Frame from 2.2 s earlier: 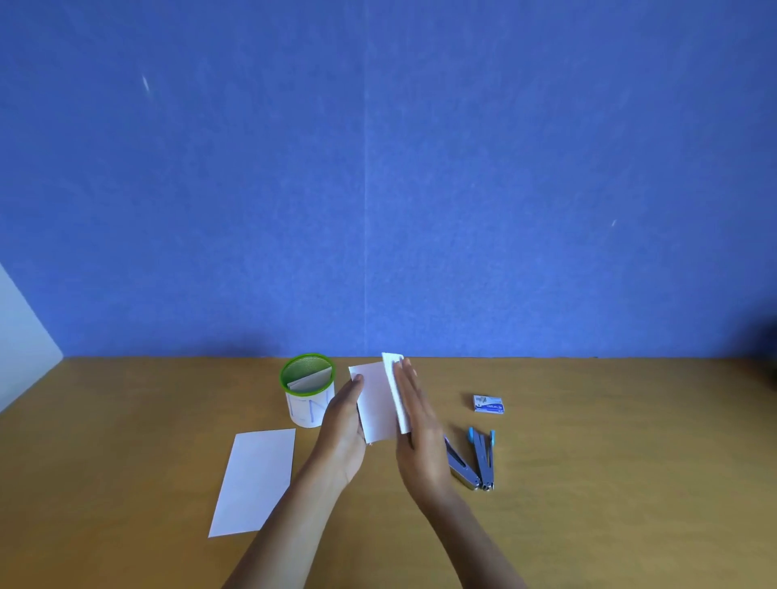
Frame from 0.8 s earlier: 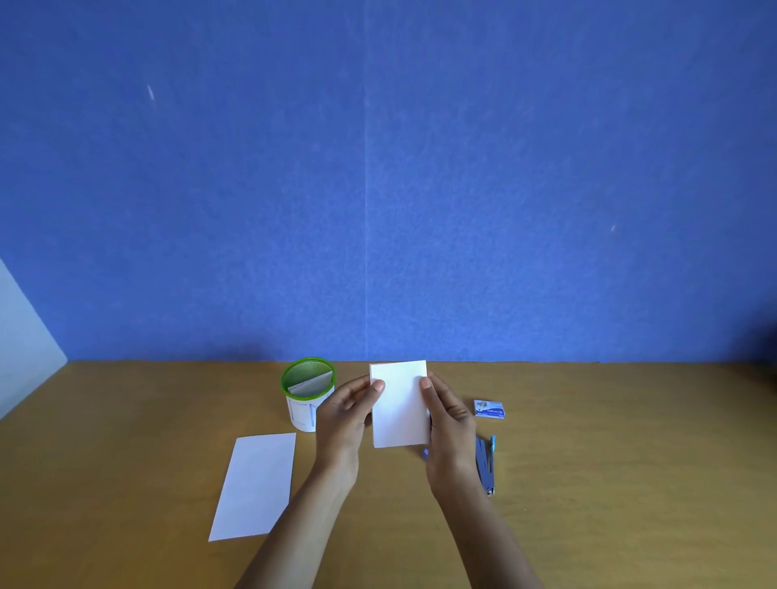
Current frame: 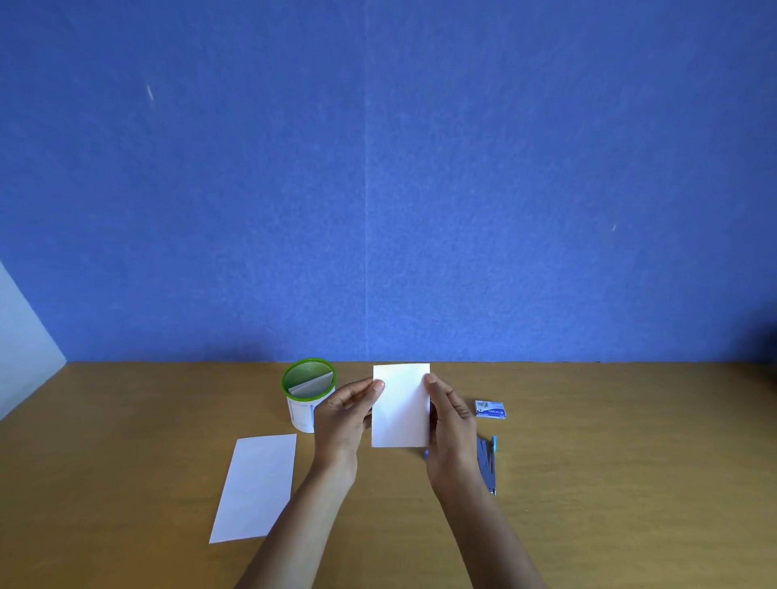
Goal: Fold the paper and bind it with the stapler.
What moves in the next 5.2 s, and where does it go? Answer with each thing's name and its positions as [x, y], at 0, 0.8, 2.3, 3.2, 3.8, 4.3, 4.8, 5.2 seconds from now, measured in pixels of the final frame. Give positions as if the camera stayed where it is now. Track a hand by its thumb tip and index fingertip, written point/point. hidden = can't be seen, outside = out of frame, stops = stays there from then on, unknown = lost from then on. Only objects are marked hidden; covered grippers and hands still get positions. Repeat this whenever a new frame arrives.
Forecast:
folded white paper: [401, 406] [401, 402] [389, 431] [375, 406] [402, 372] [397, 364] [379, 358] [379, 357]
metal stapler with periwinkle tip: [463, 474] [463, 474] [463, 474] [463, 474] [463, 474] [463, 474] [441, 458] [436, 444]
left hand: [382, 385]/[379, 380] [383, 382]/[380, 379] [399, 370]/[399, 374] [392, 351]/[392, 353] [387, 370]/[382, 366] [379, 376]/[384, 376] [360, 368]/[368, 364] [361, 367]/[367, 362]
right hand: [423, 378]/[415, 379] [409, 381]/[401, 385] [401, 383]/[396, 387] [395, 380]/[391, 369] [412, 379]/[423, 377] [451, 373]/[421, 375] [440, 461]/[448, 435] [429, 450]/[430, 436]

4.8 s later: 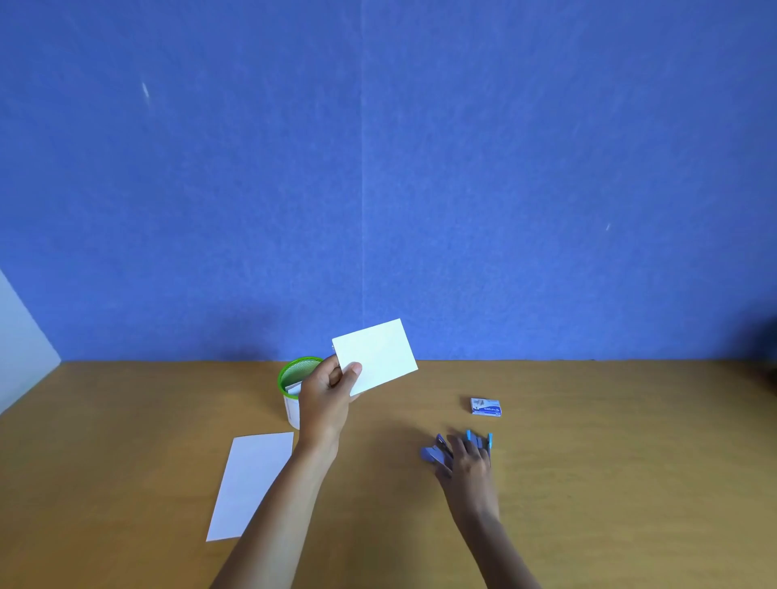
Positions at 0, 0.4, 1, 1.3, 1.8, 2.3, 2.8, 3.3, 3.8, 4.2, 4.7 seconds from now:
folded white paper: [376, 356] [376, 355] [383, 357] [398, 364] [408, 361] [413, 362] [409, 357] [409, 359] [388, 354] [392, 353] [404, 351]
metal stapler with periwinkle tip: [438, 455] [432, 441] [396, 406] [412, 397] [416, 399] [416, 401] [412, 403] [407, 408] [428, 392] [452, 377] [461, 379]
left hand: [358, 366]/[365, 362] [358, 364]/[364, 360] [364, 365]/[371, 362] [378, 371]/[384, 366] [388, 369]/[394, 361] [396, 372]/[399, 363] [415, 361]/[398, 358] [407, 362]/[401, 354] [362, 339]/[377, 353] [387, 357]/[388, 357] [374, 361]/[395, 354]
right hand: [437, 459]/[445, 433] [426, 447]/[427, 434] [391, 401]/[385, 391] [408, 375]/[391, 380] [407, 368]/[395, 367] [409, 366]/[411, 376] [404, 368]/[404, 378] [397, 370]/[394, 388] [445, 351]/[409, 364] [421, 356]/[435, 370] [432, 350]/[435, 342]

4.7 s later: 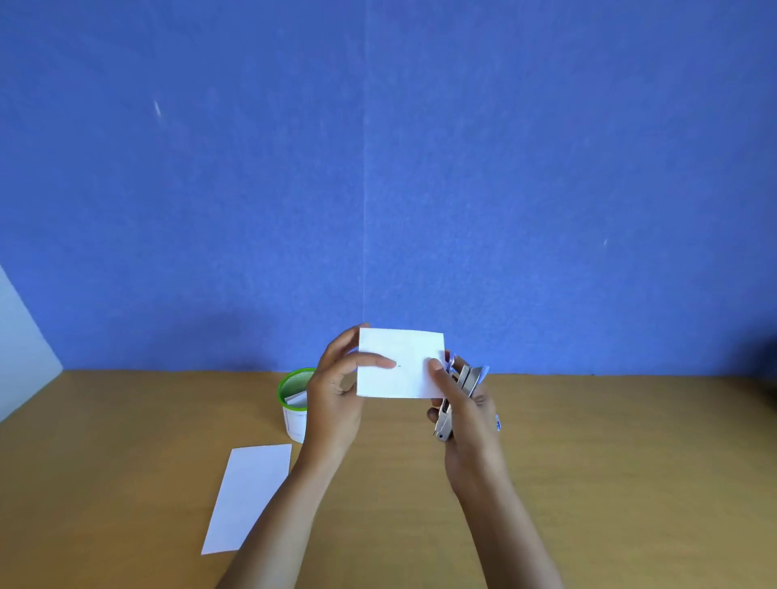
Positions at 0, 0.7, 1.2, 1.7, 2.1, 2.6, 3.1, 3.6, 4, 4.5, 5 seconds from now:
folded white paper: [402, 363] [402, 352] [394, 357] [380, 353] [374, 361] [377, 389] [330, 364] [295, 366] [302, 371] [312, 375] [317, 372]
metal stapler with periwinkle tip: [458, 392] [458, 387] [444, 420] [439, 457] [436, 459] [440, 461] [446, 464] stops
left hand: [372, 373]/[393, 366] [393, 359]/[384, 342] [365, 375]/[377, 364] [349, 392]/[364, 351] [353, 378]/[362, 358] [361, 393]/[344, 357] [300, 371]/[304, 360] [266, 364]/[280, 358] [269, 369]/[289, 369] [295, 378]/[300, 375] [296, 379]/[301, 384]
right hand: [429, 362]/[433, 354] [427, 357]/[435, 352] [452, 387]/[432, 404] [441, 458]/[449, 438] [434, 453]/[446, 435] [405, 390]/[404, 377] [440, 410]/[436, 404] [510, 460]/[511, 450] [512, 472]/[513, 455] stops

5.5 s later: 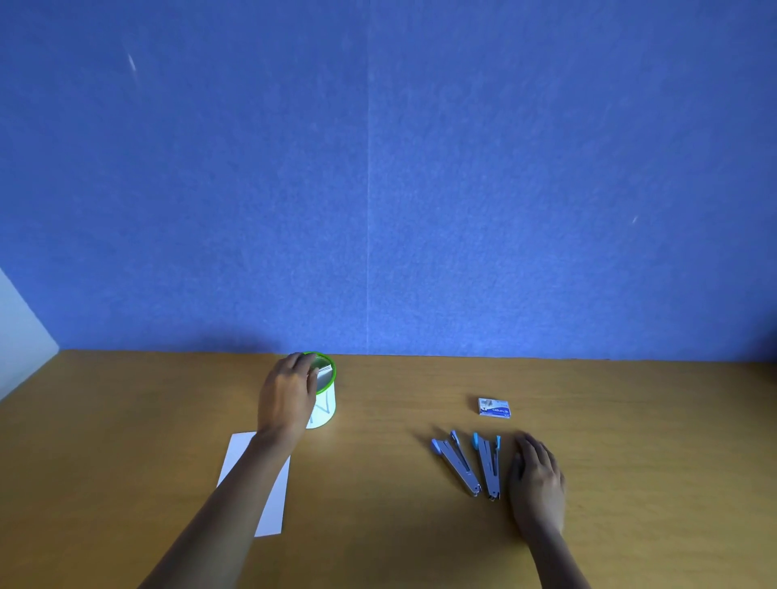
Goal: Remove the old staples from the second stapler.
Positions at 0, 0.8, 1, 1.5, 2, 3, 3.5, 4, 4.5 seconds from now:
metal stapler with turquoise tip: [489, 465] [492, 453] [473, 441] [395, 438] [403, 450] [469, 421] [425, 456] [398, 448] [393, 466]
left hand: [309, 379]/[311, 365] [338, 435]/[335, 412] [354, 439]/[350, 416] [374, 395]/[389, 393] [394, 401]/[408, 397] [428, 431]/[430, 414] [428, 424]/[441, 441] [406, 415]/[418, 412] [396, 412]/[411, 428]
right hand: [520, 461]/[523, 443] [492, 463]/[500, 452] [462, 450]/[473, 431] [385, 437]/[393, 403] [413, 402]/[406, 390] [503, 389]/[497, 382] [450, 391]/[438, 379] [422, 396]/[417, 385] [405, 406]/[406, 406]

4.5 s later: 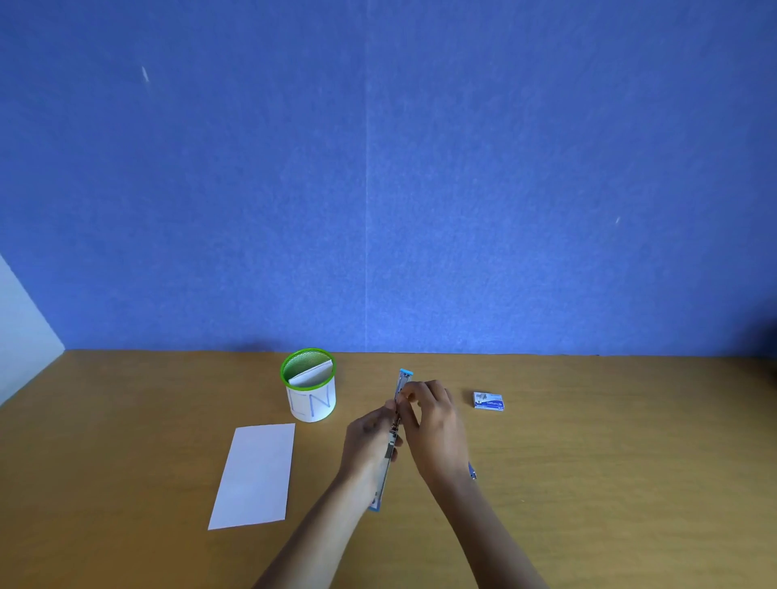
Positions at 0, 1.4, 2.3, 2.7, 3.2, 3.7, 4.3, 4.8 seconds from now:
metal stapler with turquoise tip: [392, 437] [406, 393] [397, 400] [397, 415] [367, 426] [378, 443] [376, 435] [373, 428]
left hand: [394, 402]/[409, 416] [397, 391]/[403, 380] [383, 386]/[386, 388] [373, 400]/[373, 399] [377, 395]/[385, 407] [393, 403]/[405, 415] [384, 393]/[399, 406] [388, 397]/[399, 410]
right hand: [403, 396]/[404, 396] [388, 406]/[386, 400] [385, 412]/[375, 406] [381, 423]/[374, 419] [390, 399]/[389, 399] [407, 383]/[408, 386] [399, 380]/[398, 387] [400, 395]/[386, 390]

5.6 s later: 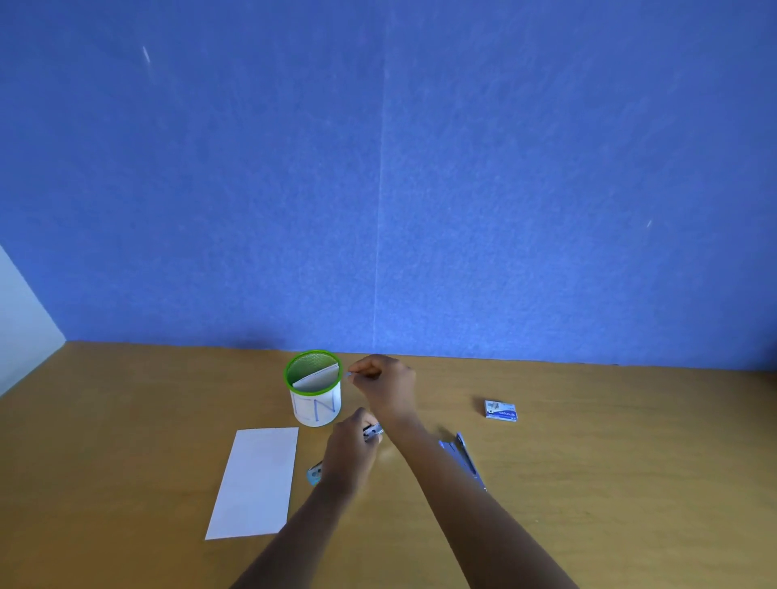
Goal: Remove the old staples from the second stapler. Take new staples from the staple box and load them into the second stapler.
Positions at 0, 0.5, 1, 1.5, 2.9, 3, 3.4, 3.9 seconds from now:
metal stapler with turquoise tip: [365, 434] [364, 442] [368, 440] [307, 483] stops
small blue and white staple box: [500, 410] [500, 410] [500, 410] [492, 407] [410, 398] [403, 404] [398, 413] [392, 415]
left hand: [374, 435]/[374, 434] [364, 440]/[364, 431] [369, 443]/[372, 430] [382, 427]/[381, 416] [409, 388]/[426, 396] [400, 391]/[417, 396] [418, 415]/[419, 390] [416, 423]/[408, 389]
right hand: [360, 376]/[353, 371] [344, 366]/[329, 362] [440, 365]/[436, 363] [485, 411]/[502, 403] [402, 416]/[419, 377] [389, 429]/[417, 376] [423, 394]/[415, 378] [440, 393]/[428, 380]

